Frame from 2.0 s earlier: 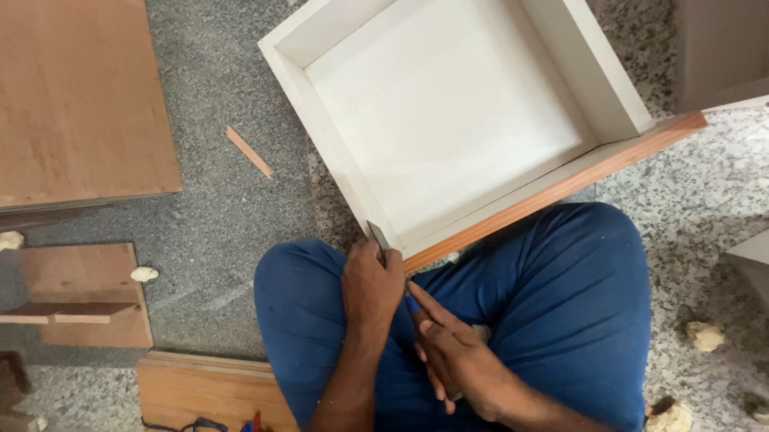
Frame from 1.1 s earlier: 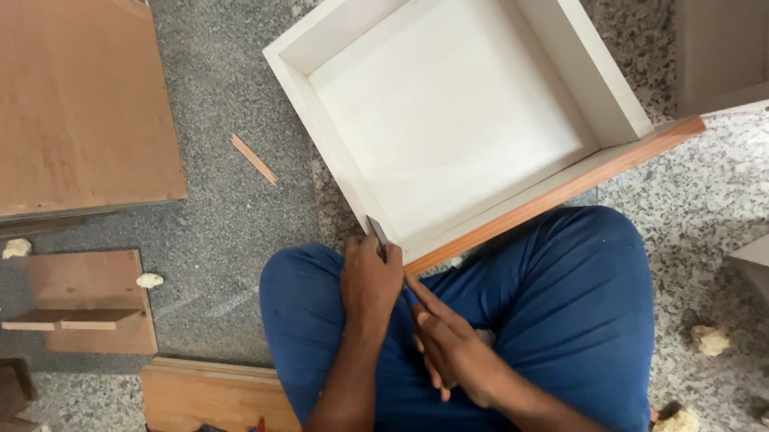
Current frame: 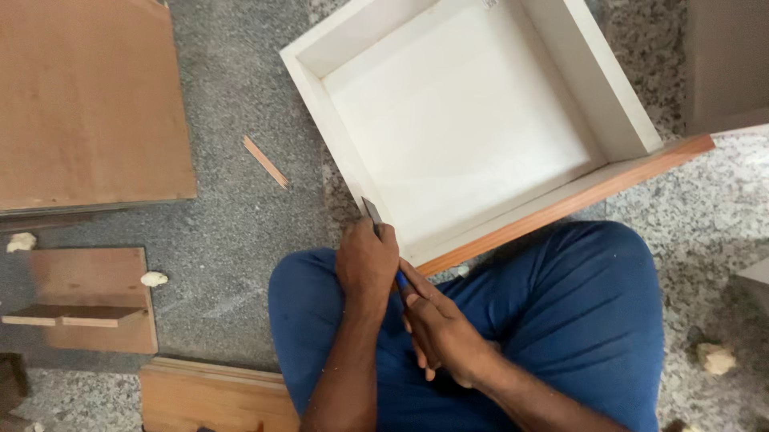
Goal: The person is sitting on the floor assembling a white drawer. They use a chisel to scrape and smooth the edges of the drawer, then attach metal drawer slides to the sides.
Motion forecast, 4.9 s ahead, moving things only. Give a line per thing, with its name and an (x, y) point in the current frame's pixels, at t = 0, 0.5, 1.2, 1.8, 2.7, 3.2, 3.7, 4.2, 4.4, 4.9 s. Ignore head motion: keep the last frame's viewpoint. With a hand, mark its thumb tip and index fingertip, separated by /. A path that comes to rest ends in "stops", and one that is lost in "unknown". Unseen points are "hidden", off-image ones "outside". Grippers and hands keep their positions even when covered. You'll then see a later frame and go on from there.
chisel with wooden handle and blue collar: (400, 277) (397, 266) (385, 253) (382, 246) (372, 233) (368, 220) (367, 215) (368, 210) (364, 206) (357, 197)
left hand: (383, 224)/(375, 231) (379, 214)/(370, 221) (365, 200)/(360, 209) (367, 194)/(358, 198) (357, 180)/(348, 190) (352, 171)/(346, 182) (349, 164)/(341, 173) (348, 161)/(342, 173) (345, 154)/(340, 168) (339, 146)/(335, 160)
right hand: (414, 298)/(402, 262) (411, 285)/(400, 252) (399, 271)/(386, 242) (393, 261)/(385, 231) (384, 250)/(376, 219) (383, 238)/(374, 208) (382, 231)/(370, 199) (381, 225)/(374, 199) (375, 217)/(367, 190) (373, 214)/(361, 187)

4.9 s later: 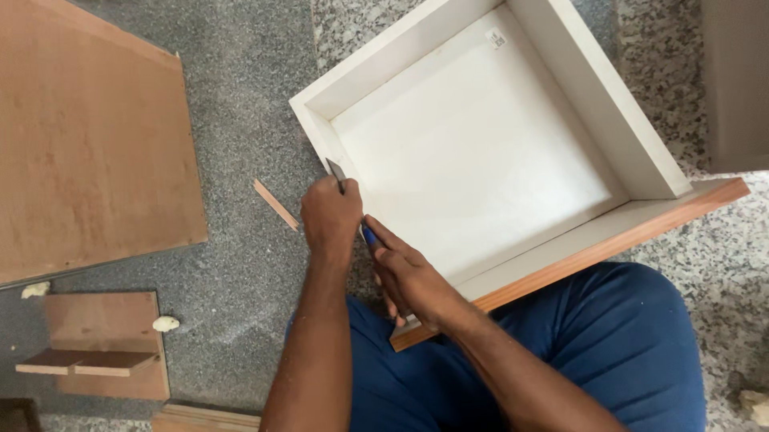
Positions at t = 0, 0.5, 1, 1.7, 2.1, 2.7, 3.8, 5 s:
chisel with wooden handle and blue collar: (367, 233) (368, 228) (374, 238) (355, 205) (346, 178) (394, 177) (388, 236) (424, 197)
left hand: (348, 181)/(343, 193) (353, 180)/(346, 191) (330, 176)/(322, 162) (344, 191)/(339, 174) (363, 235)/(335, 171) (351, 171)/(308, 155) (335, 179)/(336, 165) (381, 186)/(357, 170)
right hand: (384, 253)/(371, 223) (383, 245)/(374, 215) (381, 253)/(375, 225) (362, 220)/(355, 194) (354, 192)/(351, 169) (399, 197)/(402, 170) (398, 246)/(390, 230) (427, 221)/(435, 190)

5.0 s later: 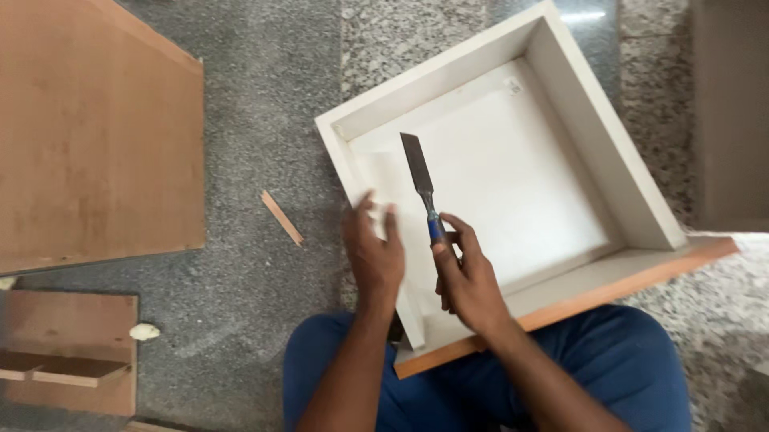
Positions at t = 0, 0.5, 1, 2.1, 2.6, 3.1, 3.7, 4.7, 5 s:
chisel with wooden handle and blue collar: (434, 223) (357, 289) (371, 299) (325, 279) (406, 197) (404, 198) (393, 203) (388, 210) (389, 217)
left hand: (391, 211)/(367, 193) (372, 279)/(362, 258) (384, 293)/(376, 267) (341, 281)/(345, 252) (383, 146)/(341, 99) (409, 130)/(364, 108) (395, 134)/(382, 119) (383, 152)/(367, 131) (385, 158)/(368, 136)
right hand: (437, 247)/(443, 218) outside outside (422, 303)/(426, 265) (414, 232)/(409, 247) (421, 226)/(417, 264) (395, 250)/(397, 242) (395, 257)/(399, 257) (397, 264)/(401, 264)

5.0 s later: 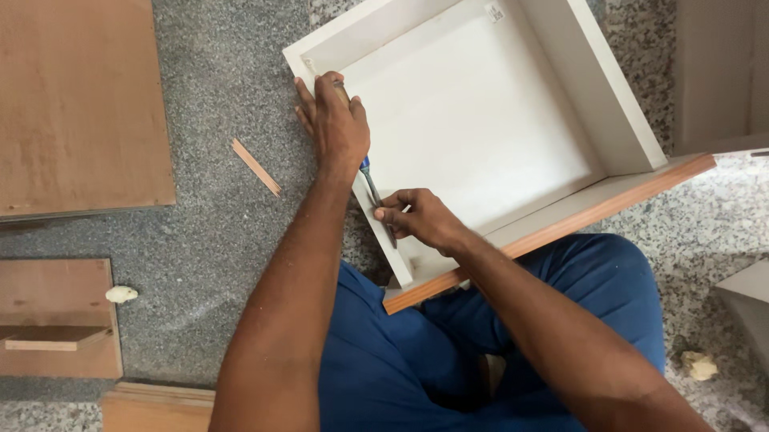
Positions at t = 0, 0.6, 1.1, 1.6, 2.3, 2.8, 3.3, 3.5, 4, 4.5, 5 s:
chisel with wooden handle and blue collar: (365, 167) (377, 197) (373, 180) (380, 190) (458, 148) (450, 144) (459, 134) (457, 137) (443, 144) (439, 136) (445, 138)
left hand: (358, 104)/(340, 79) (369, 134)/(348, 107) (366, 111)/(349, 86) (370, 123)/(352, 97) (394, 277)/(397, 275) (406, 280)/(410, 281) (400, 283)/(394, 279) (396, 289)/(397, 279) (332, 91)/(280, 30) (306, 38)/(294, 25) (315, 80)/(244, 65)
right hand: (375, 215)/(380, 215) (385, 246)/(392, 244) (385, 224)/(389, 225) (387, 237)/(393, 236) (465, 195)/(490, 181) (459, 192)/(486, 174) (463, 186)/(493, 168) (461, 185)/(493, 166) (454, 193)/(487, 165) (449, 187)/(482, 162) (454, 193)/(489, 167)

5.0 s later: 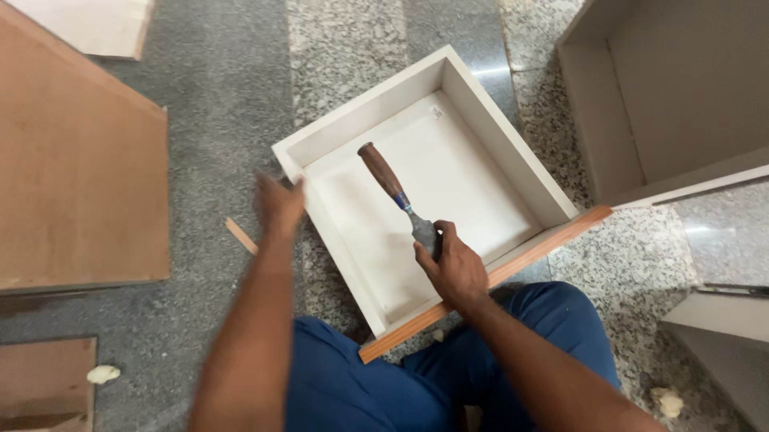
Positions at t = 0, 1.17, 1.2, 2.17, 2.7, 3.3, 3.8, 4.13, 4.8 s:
chisel with wooden handle and blue collar: (406, 206) (378, 263) (378, 266) (384, 331) (389, 363) (384, 339) (377, 340) (355, 338) (355, 321)
left hand: (305, 173)/(251, 165) (395, 311)/(378, 300) (395, 312)/(373, 296) (394, 334)/(365, 307) (398, 366)/(378, 332) (395, 339)/(376, 312) (381, 337)/(363, 308) (367, 335)/(345, 315) (362, 321)/(365, 306)
right hand: (417, 246)/(442, 226) (410, 295)/(422, 262) (408, 296)/(420, 264) (392, 308)/(391, 288) (383, 302)/(384, 287) (386, 303)/(386, 289) (381, 305)/(387, 288) (361, 281)/(376, 238) (371, 292)/(375, 251)

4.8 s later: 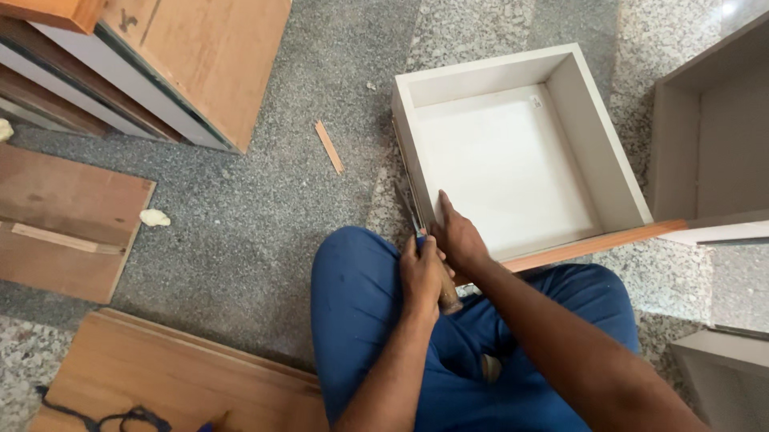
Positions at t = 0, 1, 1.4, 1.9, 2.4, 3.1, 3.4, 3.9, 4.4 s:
chisel with wooden handle and blue collar: (422, 239) (451, 240) (506, 256) (476, 244) (388, 221) (505, 292) (531, 304) (523, 303) (527, 299)
white drawer with wood-grain front: (517, 162) (517, 162) (502, 169) (499, 163) (464, 158) (455, 154) stops
left hand: (431, 239)/(433, 230) (457, 242)/(463, 234) (522, 277)/(503, 248) (471, 252)/(475, 238) (383, 230)/(386, 218) (518, 295)/(506, 272) (539, 323)/(517, 285) (535, 315)/(518, 291) (541, 311)/(521, 283)
right hand: (434, 226)/(446, 193) (491, 251)/(495, 232) (605, 201)/(618, 195) (598, 205)/(607, 207) (530, 235)/(545, 241) (543, 262)/(538, 276) (534, 255)/(539, 262) (524, 270)/(532, 268) (525, 260)/(532, 268)

